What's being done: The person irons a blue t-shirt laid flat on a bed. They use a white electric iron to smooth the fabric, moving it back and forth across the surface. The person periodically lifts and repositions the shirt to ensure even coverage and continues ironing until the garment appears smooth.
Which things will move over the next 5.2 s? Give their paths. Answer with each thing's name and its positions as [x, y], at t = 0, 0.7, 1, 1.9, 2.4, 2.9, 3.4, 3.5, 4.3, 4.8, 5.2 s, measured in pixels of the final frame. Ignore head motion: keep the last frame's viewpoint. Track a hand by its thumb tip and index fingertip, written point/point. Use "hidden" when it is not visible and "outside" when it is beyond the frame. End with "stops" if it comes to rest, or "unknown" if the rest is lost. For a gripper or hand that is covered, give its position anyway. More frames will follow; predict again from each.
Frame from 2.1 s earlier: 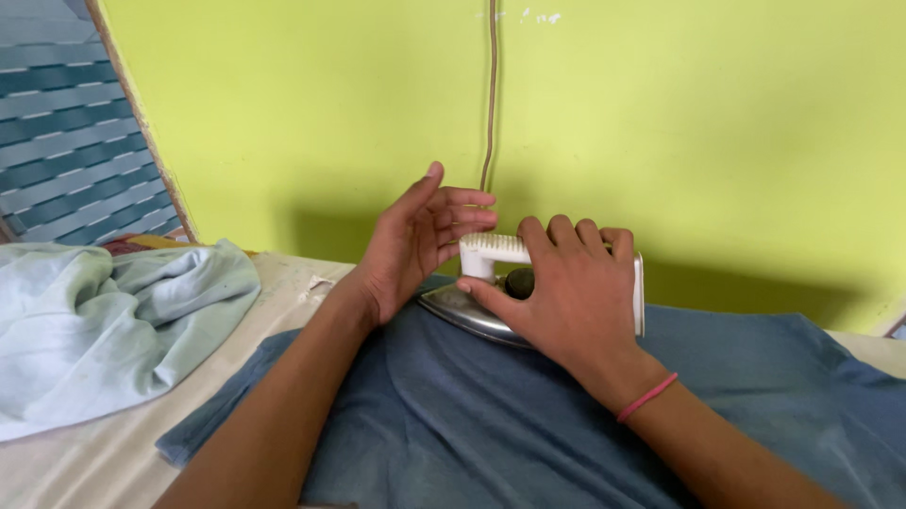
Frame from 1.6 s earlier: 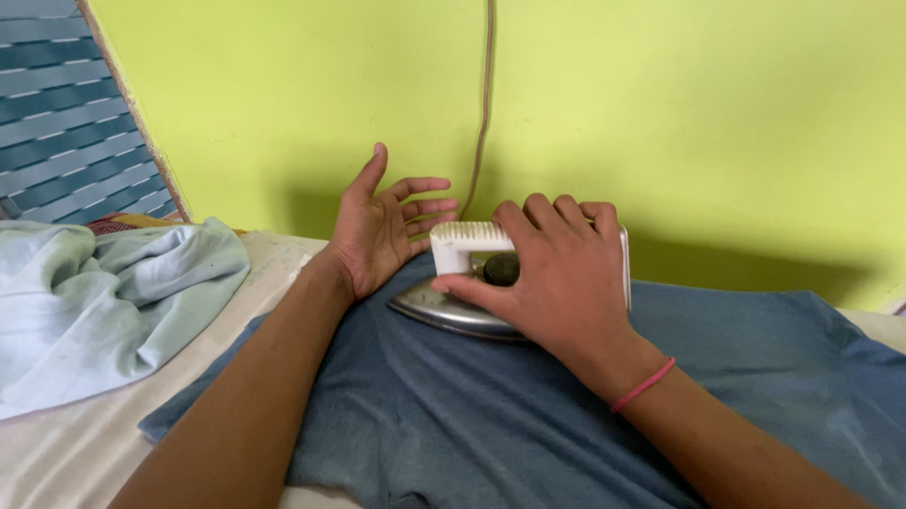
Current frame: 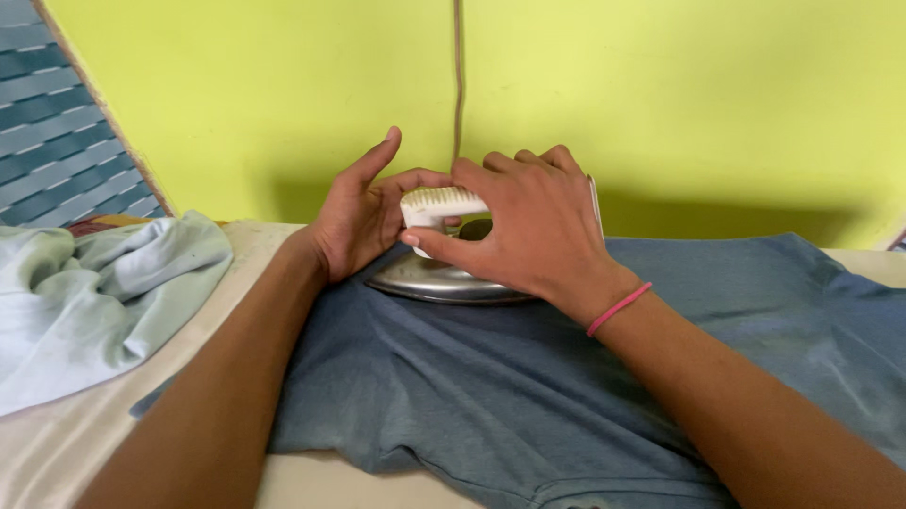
white electric iron: [484, 247] [544, 263] [594, 263] [640, 261] [642, 252] [657, 250] [712, 236] [699, 238] [753, 248] [795, 246] [726, 275]
left hand: [387, 126]/[454, 183] [500, 231]/[504, 208] [511, 249]/[499, 229] [498, 243]/[500, 225] [551, 263]/[549, 231] [541, 258]/[546, 226] unknown
right hand: [414, 245]/[466, 197] [503, 271]/[541, 213] [560, 272]/[586, 217] [617, 255]/[633, 211] [597, 253]/[628, 203] [613, 251]/[659, 212] [660, 233]/[706, 205] [648, 236]/[693, 207] [704, 239]/[745, 209] [737, 234]/[788, 211] [670, 271]/[719, 233]

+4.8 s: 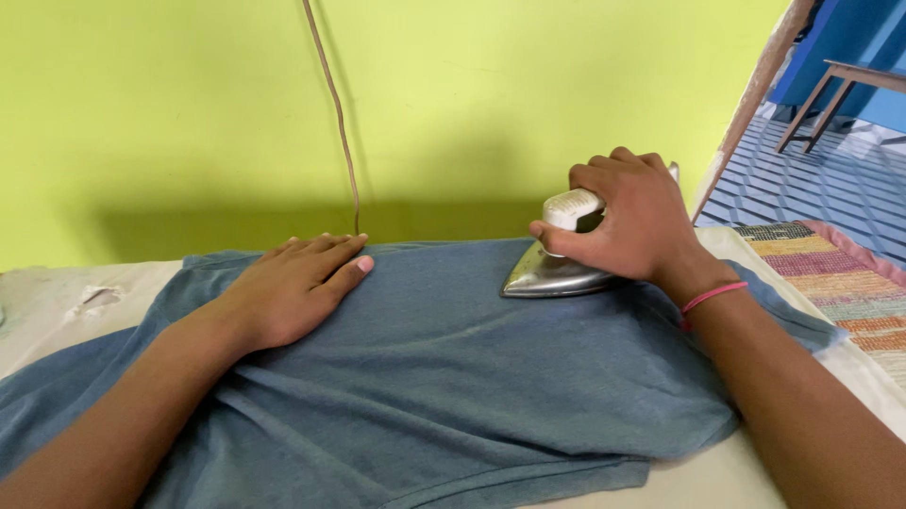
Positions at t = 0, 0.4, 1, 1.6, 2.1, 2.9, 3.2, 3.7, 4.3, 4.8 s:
white electric iron: [586, 240] [531, 273] [606, 229] [496, 264] [479, 264] [437, 375] [464, 334] [518, 259] stops
left hand: [360, 264]/[358, 241] [358, 266]/[354, 241] [359, 264]/[353, 241] [359, 264]/[353, 241] [358, 263]/[352, 240] [354, 264]/[347, 239] [360, 262]/[355, 238] [439, 410]/[448, 238] [528, 490]/[484, 452] [506, 508]/[507, 486]
right hand: [542, 235]/[580, 212] [484, 276]/[524, 236] [561, 220]/[604, 196] [449, 279]/[504, 233] [428, 269]/[476, 210] [403, 420]/[453, 305] [422, 366]/[471, 279] [469, 259]/[517, 210] [464, 247]/[515, 212] [463, 249]/[512, 206]

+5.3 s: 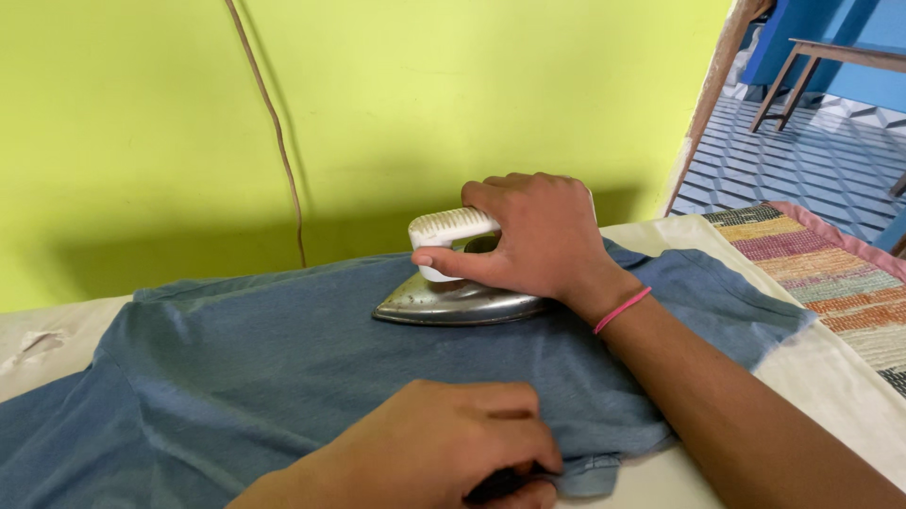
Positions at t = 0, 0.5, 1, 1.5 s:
white electric iron: [480, 266] [477, 267] [480, 265] [457, 303]
left hand: [529, 505]/[541, 477] [562, 484]/[560, 459] [453, 394]/[442, 367] [384, 248]/[355, 224]
right hand: [425, 258]/[476, 216] [425, 259]/[474, 214] [424, 259]/[476, 215] [400, 309]/[461, 247]

